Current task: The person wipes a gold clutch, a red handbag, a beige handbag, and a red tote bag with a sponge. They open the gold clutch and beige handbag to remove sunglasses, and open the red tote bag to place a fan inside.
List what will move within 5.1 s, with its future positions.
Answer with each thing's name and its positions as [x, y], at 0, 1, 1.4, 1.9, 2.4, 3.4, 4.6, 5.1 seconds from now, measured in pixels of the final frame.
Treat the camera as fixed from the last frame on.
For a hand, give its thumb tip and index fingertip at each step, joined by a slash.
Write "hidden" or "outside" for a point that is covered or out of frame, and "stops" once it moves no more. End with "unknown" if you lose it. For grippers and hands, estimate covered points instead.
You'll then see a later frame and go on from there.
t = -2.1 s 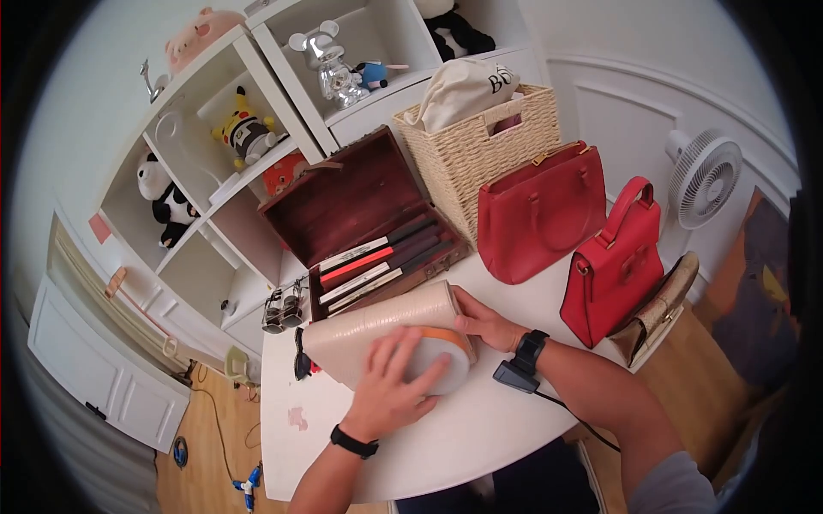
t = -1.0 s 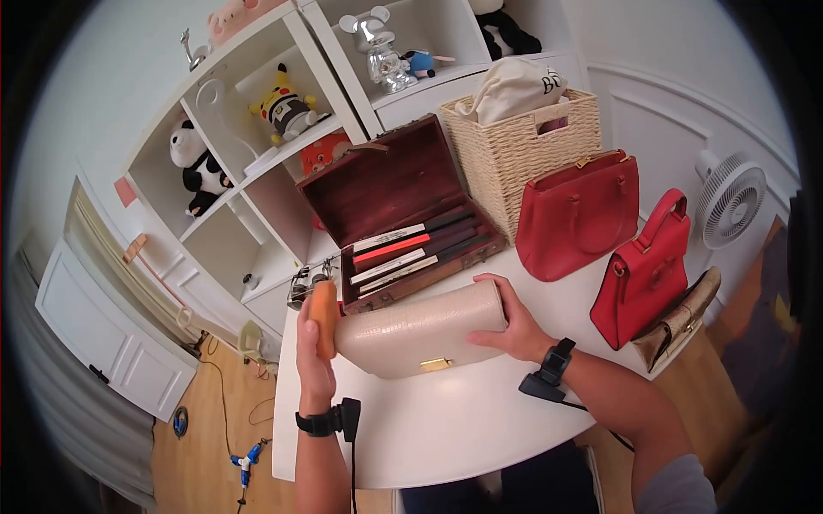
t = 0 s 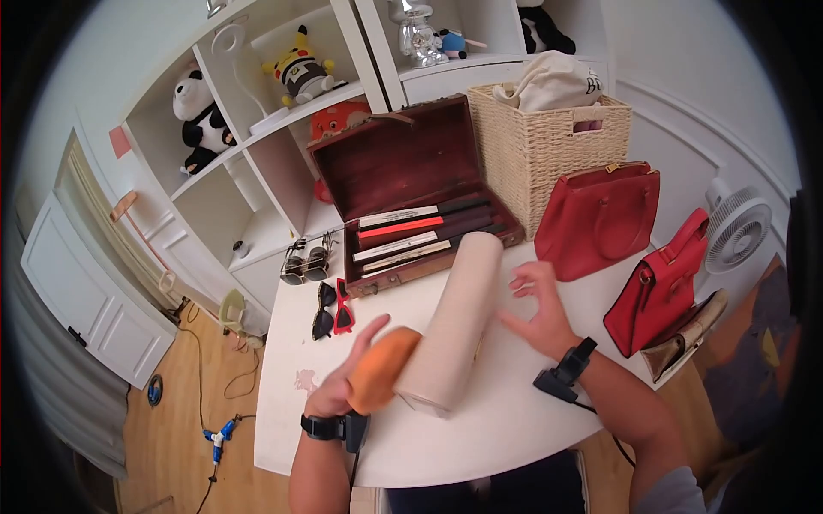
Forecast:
round orange and gray sponge: [383, 369] [466, 361] [441, 337] [433, 327] [434, 333] [424, 326] [387, 312] [505, 374]
beige handbag with gold clasp: [454, 324] [450, 310] [459, 315] [458, 318] [457, 320] [466, 318] [472, 280] [465, 276]
left hand: [345, 388]/[385, 317] [471, 403]/[464, 334] [454, 379]/[434, 300] [450, 369]/[444, 302] [440, 375]/[445, 314] [452, 362]/[430, 301] [425, 339]/[342, 289] [480, 391]/[520, 392]
right hand: [496, 323]/[513, 264] [532, 315]/[492, 285] [538, 281]/[513, 262] [521, 311]/[520, 263] [516, 316]/[522, 258] [525, 313]/[529, 260] [547, 270]/[540, 260] [544, 274]/[521, 265]

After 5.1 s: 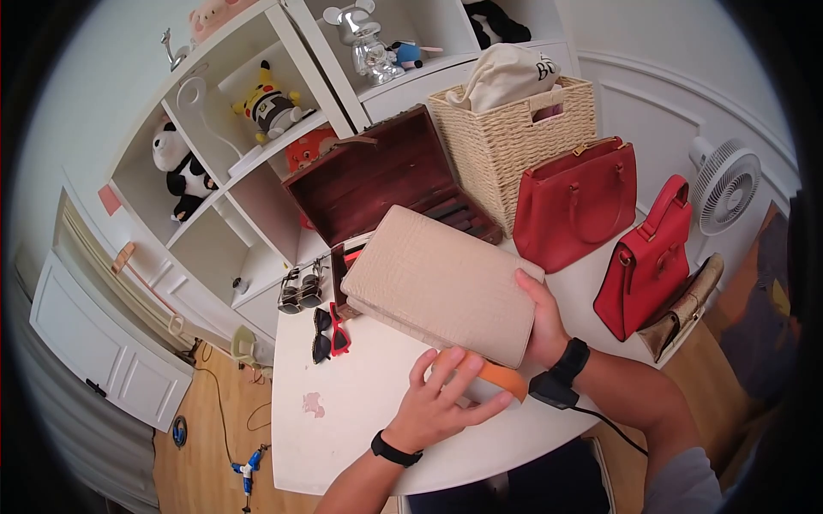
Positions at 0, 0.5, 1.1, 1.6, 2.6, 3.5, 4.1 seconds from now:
round orange and gray sponge: [489, 377] [329, 394] [310, 408] stops
beige handbag with gold clasp: [440, 287] [447, 315] [439, 350] [430, 345] [426, 316] [410, 326] [410, 326]
left hand: [471, 395]/[505, 393] [350, 415]/[307, 362] [474, 410]/[389, 341] [406, 436]/[391, 372] [433, 357]/[401, 347] [428, 361]/[402, 356] [425, 361]/[398, 371]
right hand: [516, 273]/[495, 266] [496, 306]/[512, 260] [510, 337]/[488, 336] [469, 364]/[466, 337] [469, 322]/[478, 286] [469, 337]/[473, 286] [487, 344]/[475, 266]

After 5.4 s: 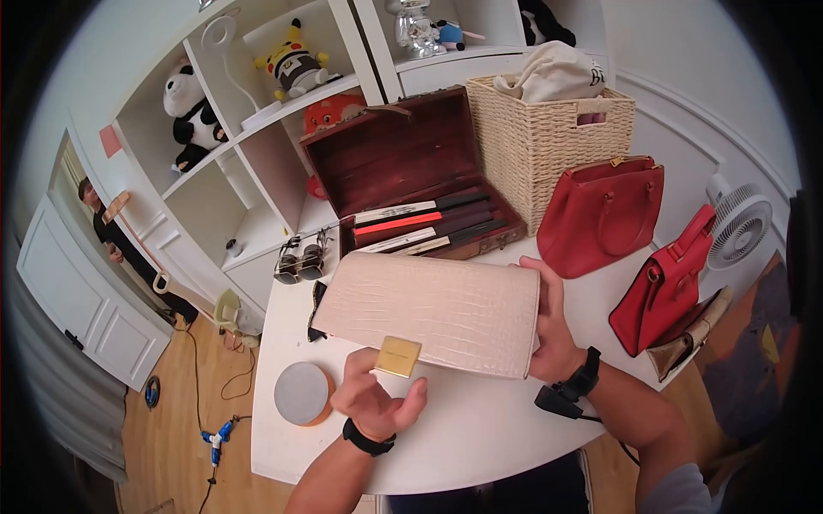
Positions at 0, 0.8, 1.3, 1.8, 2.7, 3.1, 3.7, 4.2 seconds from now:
beige handbag with gold clasp: [431, 315] [450, 303] [467, 325] [450, 346] [456, 306] stops
white sunglasses: hidden [461, 368] [461, 368] [459, 378] [367, 373] [247, 306] [298, 313] [300, 317]
left hand: [421, 380]/[371, 377] [455, 377]/[434, 369] [421, 380]/[412, 372] [420, 397]/[409, 390] [302, 350]/[316, 333] [227, 320]/[236, 320] [287, 322]/[284, 322] [290, 325]/[289, 333]
right hand: [503, 343]/[509, 322] [508, 350]/[537, 236] [531, 378]/[546, 258] [529, 389]/[551, 273] [533, 350]/[551, 235] [535, 343]/[549, 231] stops

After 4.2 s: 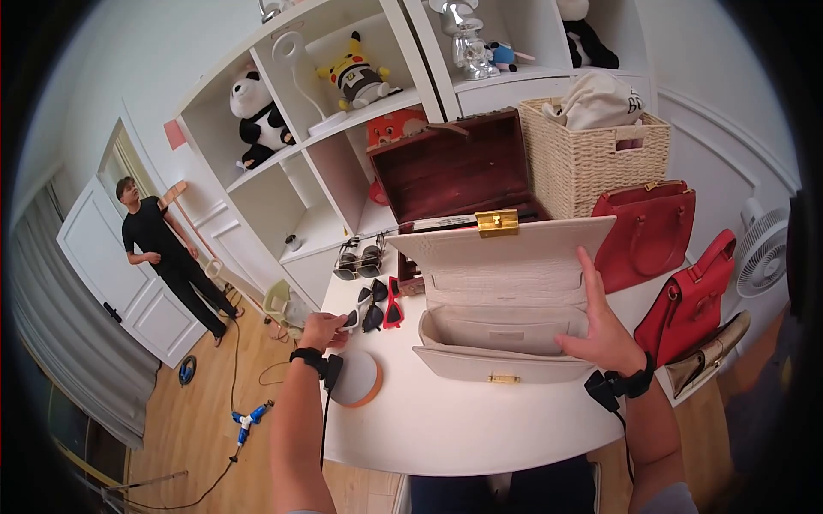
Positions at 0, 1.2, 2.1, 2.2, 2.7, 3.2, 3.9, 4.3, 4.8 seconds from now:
beige handbag with gold clasp: [502, 301] [502, 302] [502, 317] [498, 317] [495, 324] [497, 319] [501, 322] [492, 338] [541, 324]
left hand: [346, 316]/[344, 324] [347, 326]/[345, 314] [453, 316]/[428, 269] [453, 315]/[423, 270] [468, 334]/[428, 278] [470, 335]/[432, 283] [491, 348]/[443, 287] [447, 369]/[425, 319] [500, 367]/[482, 318]
right hand: [561, 339]/[578, 247] [564, 336]/[578, 249] [586, 288]/[565, 262] [586, 284]/[562, 261] [551, 315]/[558, 266] [538, 328]/[553, 277] [541, 340]/[558, 269] [559, 352]/[559, 293] [719, 308]/[715, 269]

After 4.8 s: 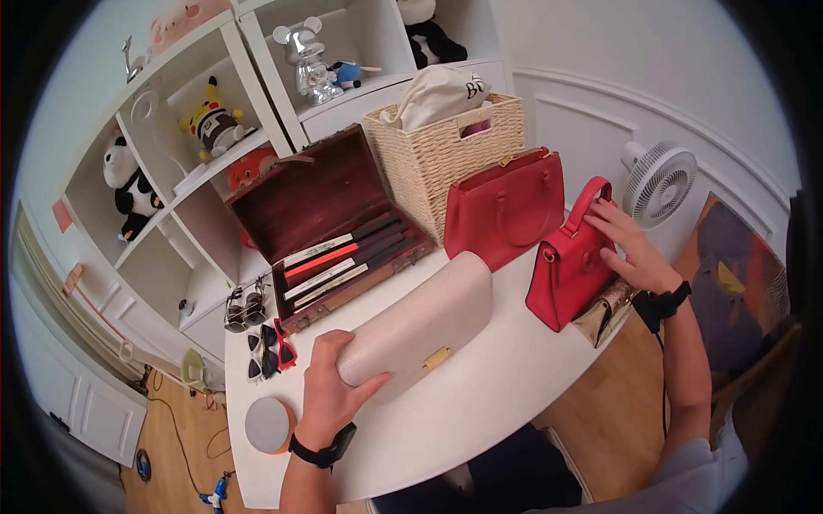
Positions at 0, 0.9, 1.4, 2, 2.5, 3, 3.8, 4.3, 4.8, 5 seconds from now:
round orange and gray sponge: [270, 424] [270, 424] [270, 424] [270, 424] [270, 424] [270, 424] [273, 424] [267, 335] [284, 337] [309, 340]
beige handbag with gold clasp: [418, 325] [535, 236] [539, 233] [532, 239] stops
red tote bag: [505, 208] [505, 208] [505, 208] [503, 203] [451, 259] [352, 329] [354, 317] [354, 309] [353, 302] [354, 301]
left hand: [387, 378]/[350, 338] [520, 264]/[508, 222] [531, 263]/[520, 219] [479, 222]/[459, 178] [412, 291]/[388, 239] [293, 357]/[254, 318] [291, 430]/[255, 413] [300, 357]/[249, 314] [318, 347]/[262, 318] [339, 353]/[285, 320]

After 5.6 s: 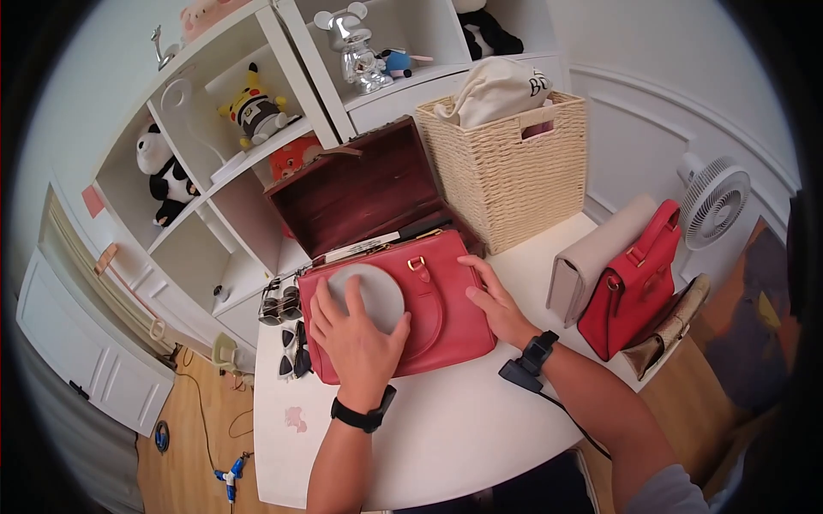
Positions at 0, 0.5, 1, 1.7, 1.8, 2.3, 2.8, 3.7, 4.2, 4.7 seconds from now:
round orange and gray sponge: [364, 301] [437, 275] [411, 330] [431, 271] [435, 267] [325, 294] [288, 352] [332, 405] [387, 421] [365, 408]
red tote bag: [399, 306] [398, 307] [403, 304] [392, 350] [395, 351] [401, 343] [386, 344] [397, 371] [415, 364] [416, 371]
left hand: [400, 318]/[353, 279] [463, 307]/[438, 250] [445, 359]/[416, 306] [462, 310]/[423, 244] [465, 298]/[430, 242] [353, 321]/[318, 271] [268, 349]/[288, 327] [314, 446]/[342, 361] [387, 471]/[380, 365] [398, 454]/[319, 371]
right hand: [467, 295]/[459, 259] [478, 272]/[459, 247] [467, 291]/[459, 252] [450, 327]/[449, 279] [451, 327]/[451, 278] [453, 328]/[447, 279] [444, 329]/[452, 276] [438, 360]/[439, 337] [423, 438]/[414, 366] [491, 372]/[457, 292]

